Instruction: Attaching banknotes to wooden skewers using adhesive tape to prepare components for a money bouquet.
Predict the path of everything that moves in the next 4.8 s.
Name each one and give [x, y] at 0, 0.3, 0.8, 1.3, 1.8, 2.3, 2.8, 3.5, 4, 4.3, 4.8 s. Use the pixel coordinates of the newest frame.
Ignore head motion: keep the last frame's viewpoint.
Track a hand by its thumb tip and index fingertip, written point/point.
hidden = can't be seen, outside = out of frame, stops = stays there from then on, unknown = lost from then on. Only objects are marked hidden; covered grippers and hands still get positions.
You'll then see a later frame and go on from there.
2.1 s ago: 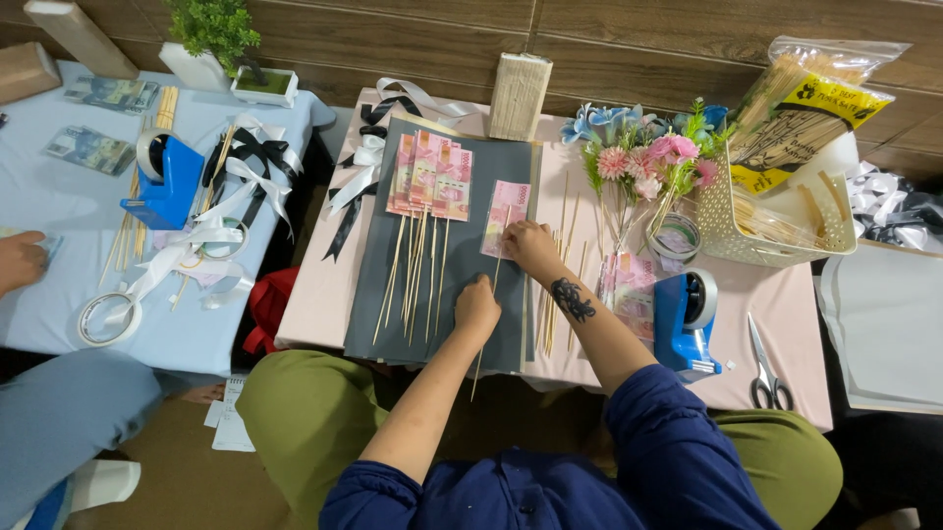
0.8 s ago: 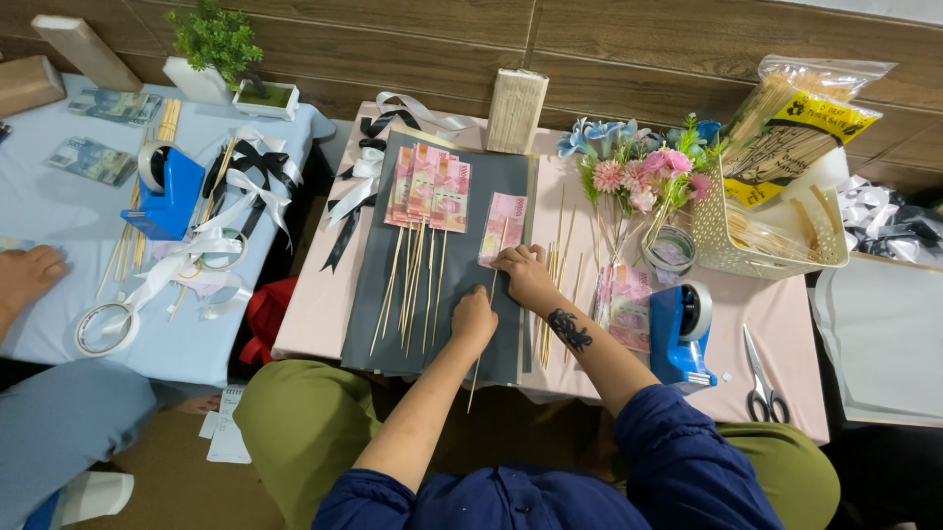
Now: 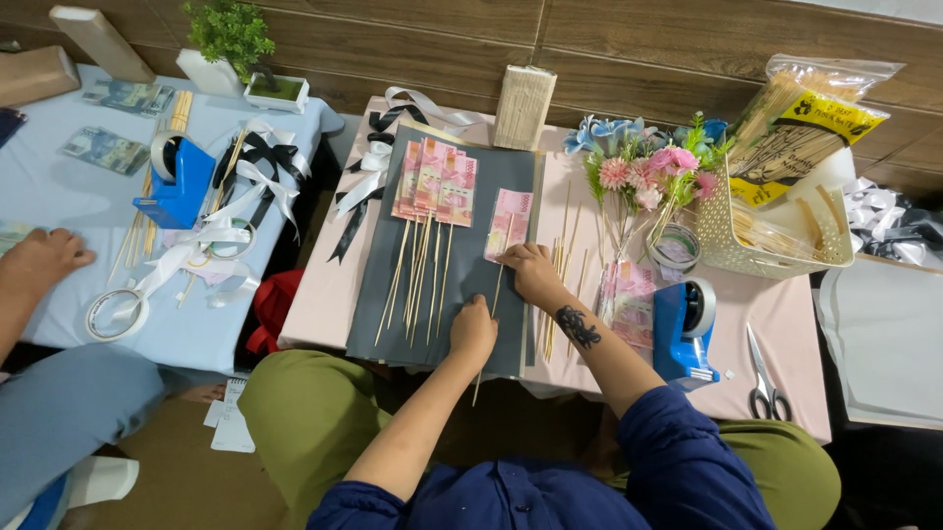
pink banknote: [508, 225] [506, 228] [470, 189] [467, 177] stops
wooden skewer: [492, 309] [489, 310] [461, 273] [457, 258] stops
pink banknote: hidden hidden hidden [629, 312] [626, 309] [577, 271] [501, 249] [499, 246] [499, 247] [502, 237] [512, 228]
wooden skewer: hidden hidden hidden hidden hidden [578, 296] [578, 296] [581, 295] [512, 283] [494, 284] [497, 297]
left hand: [492, 320]/[480, 310] [484, 323]/[480, 324] [458, 283]/[456, 286] [455, 265]/[449, 264] [458, 265]/[453, 270] [542, 289]/[532, 294] [494, 262]/[490, 253] [518, 271]/[511, 261] [509, 286]/[511, 284] [491, 286]/[491, 285] [494, 296]/[493, 296]
right hand: [519, 265]/[497, 261] [545, 285]/[524, 269] [600, 355]/[589, 346] [619, 357]/[617, 342] [618, 350]/[621, 350] [612, 315]/[617, 308] [574, 307]/[581, 314] [565, 303]/[570, 310] [519, 312]/[515, 314] [513, 293]/[506, 278] [542, 297]/[541, 280]

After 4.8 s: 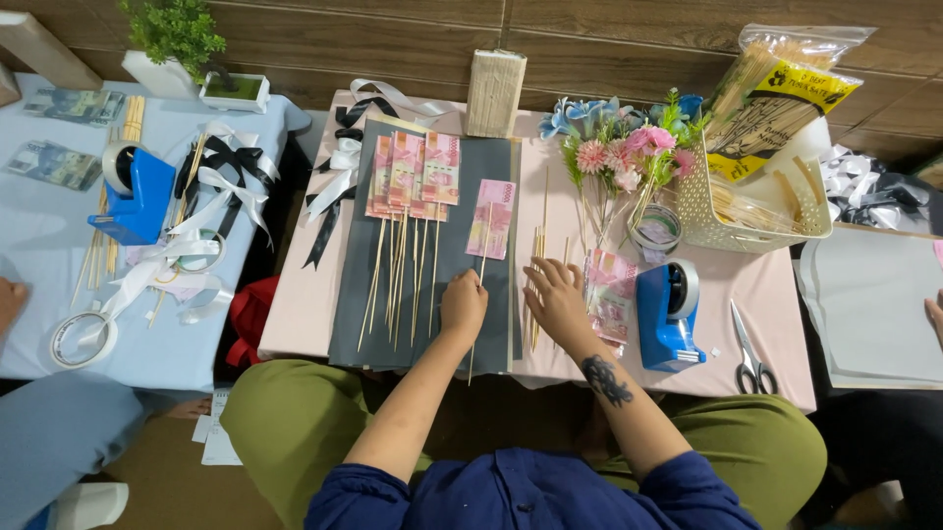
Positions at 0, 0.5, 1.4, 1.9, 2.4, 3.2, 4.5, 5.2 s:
right hand: [527, 289]/[524, 271] [690, 325]/[691, 314] [697, 353]/[695, 352] [706, 358]/[707, 364] [707, 366]/[713, 371] [584, 295]/[583, 301] [498, 202]/[495, 201] [495, 203]/[491, 202]

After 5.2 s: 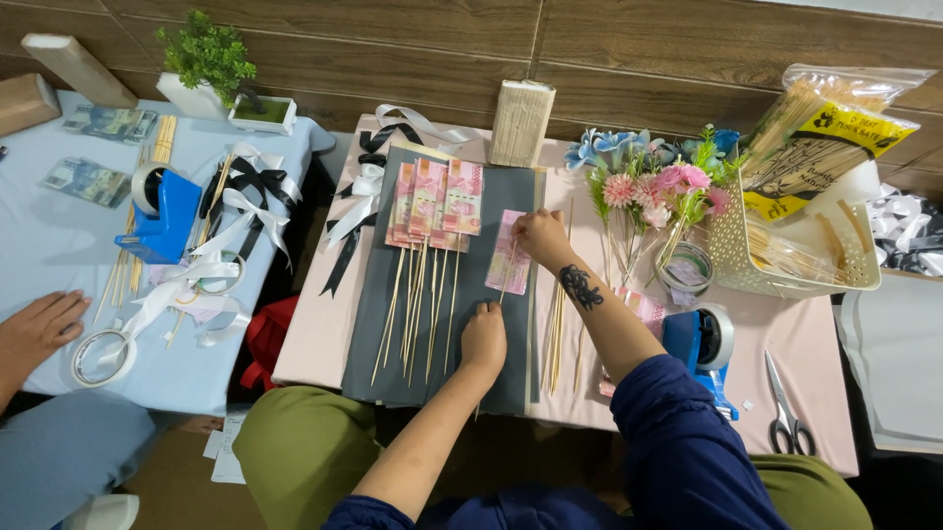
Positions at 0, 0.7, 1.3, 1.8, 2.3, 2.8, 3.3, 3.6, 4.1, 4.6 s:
left hand: [488, 320]/[493, 314] [488, 324]/[492, 318] [494, 327]/[494, 322] [498, 322]/[497, 323] [501, 324]/[498, 324] [500, 324]/[497, 325] [500, 323]/[497, 328] [500, 320]/[497, 321] [531, 339]/[531, 327] [543, 333]/[543, 325]
right hand: [520, 238]/[516, 237] [564, 277]/[556, 256] [731, 405]/[727, 401] [739, 412]/[732, 413] [741, 421]/[721, 429] [705, 428]/[704, 434] [598, 381]/[588, 375] [599, 351]/[587, 341] [585, 354]/[569, 336] [568, 354]/[552, 335]

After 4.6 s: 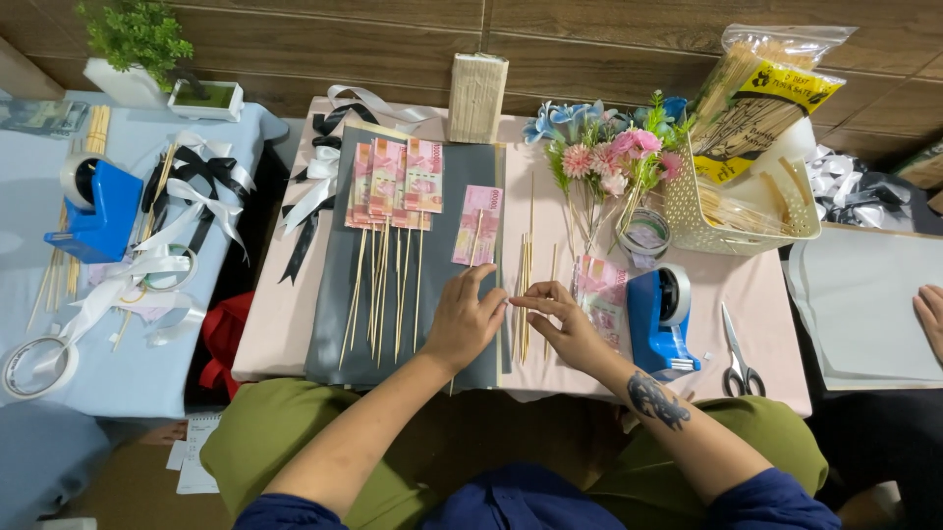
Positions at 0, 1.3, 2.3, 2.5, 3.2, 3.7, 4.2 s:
left hand: [503, 299]/[502, 292] [473, 300]/[470, 289] [464, 306]/[460, 292] stops
right hand: [528, 318]/[512, 301] [522, 268]/[517, 269] [482, 254]/[478, 254] [482, 257]/[479, 256] [482, 260]/[482, 261] [472, 265]/[483, 264] [475, 269]/[495, 262]

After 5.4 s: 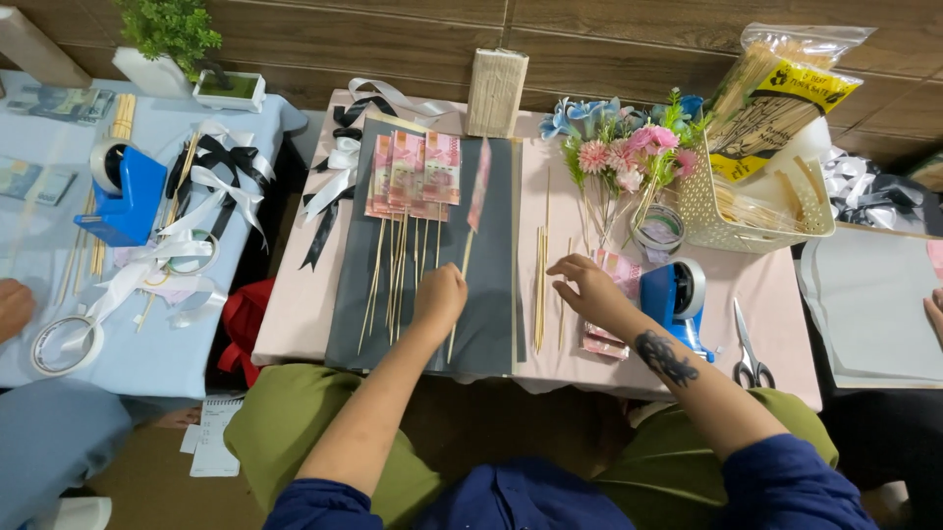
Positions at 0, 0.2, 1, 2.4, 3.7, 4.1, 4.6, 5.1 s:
pink banknote: [479, 185] [434, 173] [418, 173] stops
wooden skewer: [464, 268] [423, 257] hidden hidden hidden hidden hidden hidden
pink banknote: [613, 284] [613, 284] [617, 292] [497, 262] [502, 259] [502, 261] [499, 260] [499, 224]
wooden skewer: [545, 250] [545, 250] [545, 250] [545, 250] [545, 250] [551, 254] [493, 294] [490, 312]
left hand: [457, 281]/[459, 287] [417, 261]/[417, 265] [437, 231]/[414, 208] [488, 280]/[479, 260] [509, 306]/[496, 280] [504, 305]/[497, 282] [493, 295]/[490, 298] [488, 313]/[485, 315]
right hand: [558, 286]/[549, 277] [589, 302]/[582, 292] [608, 331]/[611, 305] [565, 298]/[568, 295] [556, 298]/[559, 305] [548, 304]/[550, 309] [515, 313]/[516, 311] [513, 266]/[504, 253]

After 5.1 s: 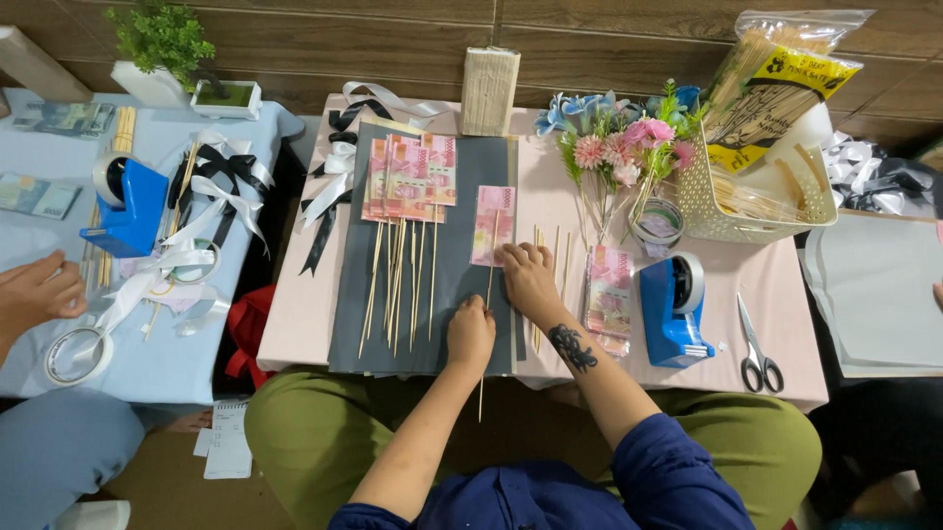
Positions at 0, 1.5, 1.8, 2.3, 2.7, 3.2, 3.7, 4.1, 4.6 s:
right hand: [509, 267]/[499, 254] [700, 344]/[709, 340] [712, 350]/[703, 350] [711, 346]/[703, 352] [717, 360]/[710, 364] [713, 365]/[698, 368] [561, 299]/[561, 300] [506, 204]/[502, 206] [496, 203]/[494, 207]

